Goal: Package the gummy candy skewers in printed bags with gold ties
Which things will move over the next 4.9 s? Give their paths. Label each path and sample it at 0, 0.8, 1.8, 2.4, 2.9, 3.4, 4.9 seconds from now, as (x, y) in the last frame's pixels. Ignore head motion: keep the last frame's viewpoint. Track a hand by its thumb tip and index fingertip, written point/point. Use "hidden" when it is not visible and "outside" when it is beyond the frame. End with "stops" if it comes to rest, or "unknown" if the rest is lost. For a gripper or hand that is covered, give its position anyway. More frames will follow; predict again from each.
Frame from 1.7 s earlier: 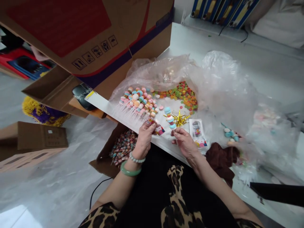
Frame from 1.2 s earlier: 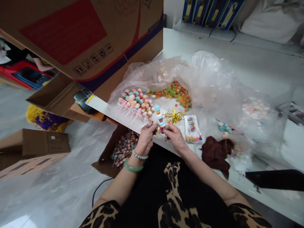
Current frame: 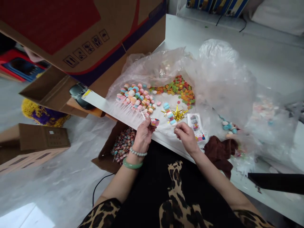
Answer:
pastel candy skewer: (170, 115) (166, 130) (162, 129) (159, 129) (159, 128) (162, 127) (161, 127)
left hand: (151, 116)/(152, 121) (155, 117)/(155, 121) (158, 123)/(159, 126) (158, 125)/(158, 123) (148, 116)/(152, 118) (155, 120)/(156, 123) (154, 122)/(153, 124)
right hand: (175, 130)/(176, 132) (177, 140)/(178, 143) (173, 138)/(172, 140) (167, 141)/(170, 140) (168, 139)/(170, 139) (171, 135)/(170, 137) (173, 135)/(170, 138)

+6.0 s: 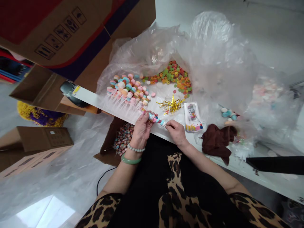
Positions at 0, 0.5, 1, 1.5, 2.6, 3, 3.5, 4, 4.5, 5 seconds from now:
clear printed candy bag: (150, 116) (149, 115) (150, 114) (152, 112) (157, 115) (153, 115) (151, 115) (151, 116) (151, 117) (154, 110)
left hand: (149, 112)/(150, 113) (148, 112)/(149, 114) (152, 112)/(152, 114) (155, 113)/(156, 116) (160, 114)/(163, 116) (155, 110)/(154, 109) (153, 110)/(150, 112) (153, 111)/(150, 113) (155, 112)/(152, 115) (159, 114)/(157, 118)

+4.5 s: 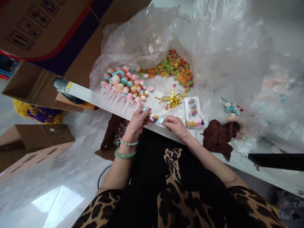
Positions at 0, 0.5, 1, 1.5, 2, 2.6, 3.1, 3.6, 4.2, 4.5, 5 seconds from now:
pastel candy skewer: (153, 117) (156, 110) (156, 113) (156, 110) (156, 111) (154, 113) (155, 116) (153, 113) (153, 109) (150, 113) (149, 112)
clear printed candy bag: (149, 114) (152, 106) (152, 110) (153, 105) (152, 106) (151, 111) (153, 114) (152, 112) (153, 108) (149, 113) (149, 111)
left hand: (153, 108)/(150, 111) (157, 110)/(156, 114) (157, 115)/(154, 120) (159, 118)/(157, 117) (157, 116)/(157, 118) (148, 112)/(148, 115) (154, 108)/(158, 110) (156, 108)/(157, 110) (154, 111)/(156, 114) (150, 108)/(151, 110) (148, 107)/(148, 106)

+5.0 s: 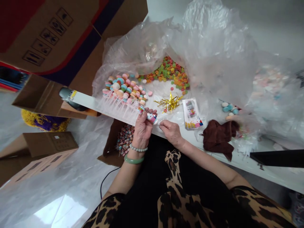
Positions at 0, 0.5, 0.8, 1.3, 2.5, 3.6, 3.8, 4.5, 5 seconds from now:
pastel candy skewer: (148, 115) (152, 114) (153, 114) (155, 115) (158, 113) (160, 113) (159, 114) (157, 115) (156, 112)
clear printed candy bag: (148, 115) (151, 114) (152, 113) (155, 114) (157, 112) stops
left hand: (147, 110)/(147, 110) (157, 113)/(158, 114) (150, 109)/(153, 112) (154, 109)/(156, 112) (161, 121)/(160, 120) (164, 122)/(164, 123) (163, 123)/(162, 124) (158, 123)/(160, 126) (153, 115)/(155, 116)
right hand: (160, 126)/(160, 129) (161, 123)/(162, 126) (163, 123)/(164, 125) (162, 122)/(166, 126) (164, 123)/(165, 124) (166, 122)/(168, 124) (165, 123)/(167, 125) (164, 124)/(167, 126) (162, 123)/(164, 125)

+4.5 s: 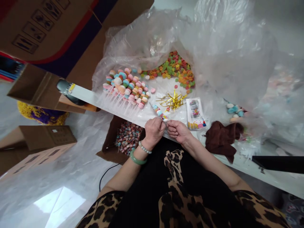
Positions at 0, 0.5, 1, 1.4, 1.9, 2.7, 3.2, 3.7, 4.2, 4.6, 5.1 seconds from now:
pastel candy skewer: (160, 113) (160, 110) (156, 116) (155, 120) (158, 130) (163, 139) (166, 130) (168, 125) (163, 124) (164, 122) (165, 122)
clear printed candy bag: (159, 112) (160, 110) (156, 116) (155, 120) (157, 129) (160, 136) (166, 130) (168, 125) (164, 126) (166, 123) (166, 122)
left hand: (160, 122)/(162, 125) (156, 114)/(158, 114) (154, 108)/(154, 109) (155, 113)/(152, 114) (157, 123)/(156, 125) (153, 130)/(157, 134) (170, 130)/(170, 131) (171, 133)/(168, 134) (167, 132)/(164, 135) (168, 133)/(163, 133) (168, 134)/(168, 135)
right hand: (167, 124)/(169, 125) (165, 122)/(167, 124) (167, 125)/(169, 128) (167, 128)/(171, 131) (171, 141)/(172, 143) (178, 148)/(177, 152) (177, 143)/(175, 146) (177, 139)/(176, 143) (175, 137)/(174, 138) stops

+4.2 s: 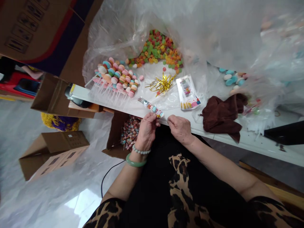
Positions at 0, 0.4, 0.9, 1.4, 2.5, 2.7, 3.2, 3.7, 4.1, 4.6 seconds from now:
pastel candy skewer: (154, 109) (155, 106) (156, 106) (154, 109) (157, 106) (155, 106) (161, 101) (146, 104) (148, 110) (150, 108)
clear printed candy bag: (152, 108) (153, 104) (155, 105) (152, 108) (156, 106) (155, 106) (161, 101) (146, 104) (148, 110) (150, 108)
left hand: (157, 114)/(154, 117) (157, 115)/(152, 116) (159, 117)/(160, 118) (157, 117)/(158, 120) (160, 120)/(161, 121) (163, 122)/(165, 123) (161, 116)/(162, 118) (161, 117)/(159, 126) (165, 121)/(164, 128) (165, 119)/(161, 125)

